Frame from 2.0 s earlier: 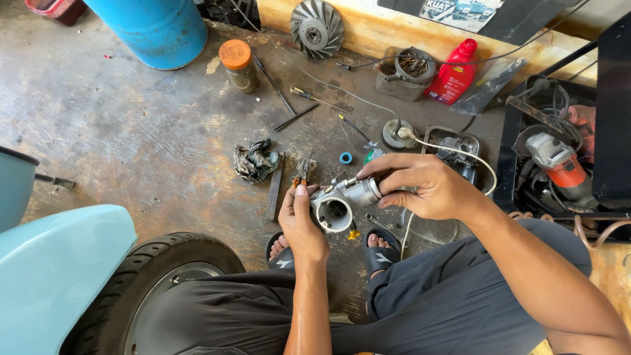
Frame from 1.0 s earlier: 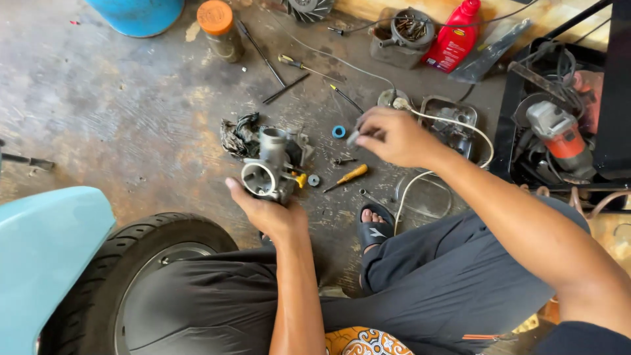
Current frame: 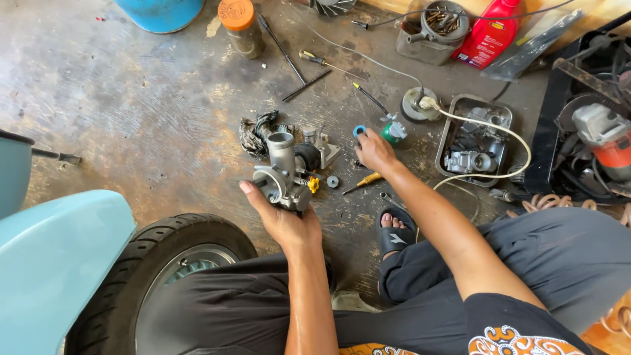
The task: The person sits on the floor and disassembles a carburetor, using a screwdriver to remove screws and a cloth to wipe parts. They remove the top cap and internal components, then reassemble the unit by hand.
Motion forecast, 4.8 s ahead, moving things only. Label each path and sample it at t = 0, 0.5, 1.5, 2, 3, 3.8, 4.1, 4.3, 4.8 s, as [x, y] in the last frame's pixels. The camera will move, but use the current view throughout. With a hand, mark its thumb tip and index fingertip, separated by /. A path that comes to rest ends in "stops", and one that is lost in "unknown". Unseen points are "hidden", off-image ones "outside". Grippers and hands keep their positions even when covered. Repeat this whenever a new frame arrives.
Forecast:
silver carburetor body with yellow knob: [284, 177] [324, 187] [343, 191] [342, 194] [342, 194] [331, 193] [332, 194] [330, 195] [327, 196]
metal intake manifold with black rubber boot: [317, 153] [378, 179] [381, 186] [381, 188] [378, 187] [380, 192] stops
left hand: [243, 191]/[258, 172] [280, 180]/[311, 166] [333, 184]/[331, 169] [330, 183]/[331, 172] [334, 190]/[324, 179] [314, 191]/[323, 178] [310, 190]/[325, 179] [311, 190]/[327, 182] [306, 190]/[325, 191]
right hand: [357, 149]/[362, 144] [382, 141]/[366, 136] [377, 203]/[365, 163] [369, 199]/[363, 168] [369, 209]/[368, 174] [382, 225]/[370, 148] [383, 227]/[374, 166] [381, 224]/[375, 167] [388, 221]/[375, 176]

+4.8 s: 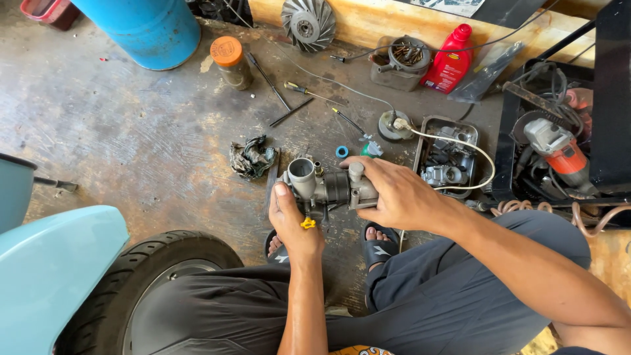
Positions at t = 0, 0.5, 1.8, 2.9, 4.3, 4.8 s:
silver carburetor body with yellow knob: [306, 186] [315, 196] [304, 190] [304, 189] [314, 188] [314, 186]
metal intake manifold with black rubber boot: [352, 186] [361, 190] [354, 170] [354, 172] [359, 176] [360, 172]
left hand: [286, 181]/[303, 183] [298, 196]/[301, 172] [269, 174]/[298, 171] [269, 181]/[300, 177] [282, 181]/[322, 179] [285, 181]/[318, 174]
right hand: [362, 207]/[346, 167] [360, 219]/[348, 169] [386, 165]/[363, 149] [392, 173]/[371, 158] [396, 195]/[367, 166] [403, 181]/[373, 162]

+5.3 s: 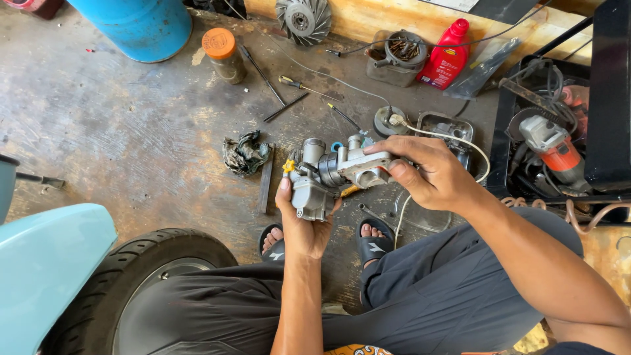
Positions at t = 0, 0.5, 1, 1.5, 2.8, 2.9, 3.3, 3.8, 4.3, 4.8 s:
silver carburetor body with yellow knob: [310, 184] [311, 184] [311, 178] [326, 185] [328, 187] [318, 193] [296, 189] [320, 195] [304, 189] [299, 183]
metal intake manifold with black rubber boot: [354, 166] [354, 166] [357, 151] [368, 182] [351, 186] [357, 183] [364, 163] [375, 157] [377, 152] [387, 169]
left hand: [280, 176]/[311, 171] [280, 177]/[310, 174] [301, 189]/[300, 170] [316, 180]/[310, 165] [316, 176]/[318, 170] [297, 176]/[310, 172] [259, 173]/[278, 165] [286, 179]/[308, 176] [270, 182]/[292, 174] [287, 183]/[285, 175]
right hand: [401, 165]/[372, 152] [399, 169]/[369, 156] [409, 148]/[372, 132] [373, 211]/[356, 152] [340, 182]/[340, 171] [337, 182]/[344, 168] [353, 153]/[351, 150] [387, 114]/[363, 127] [378, 125]/[369, 125] [365, 164]/[379, 158]

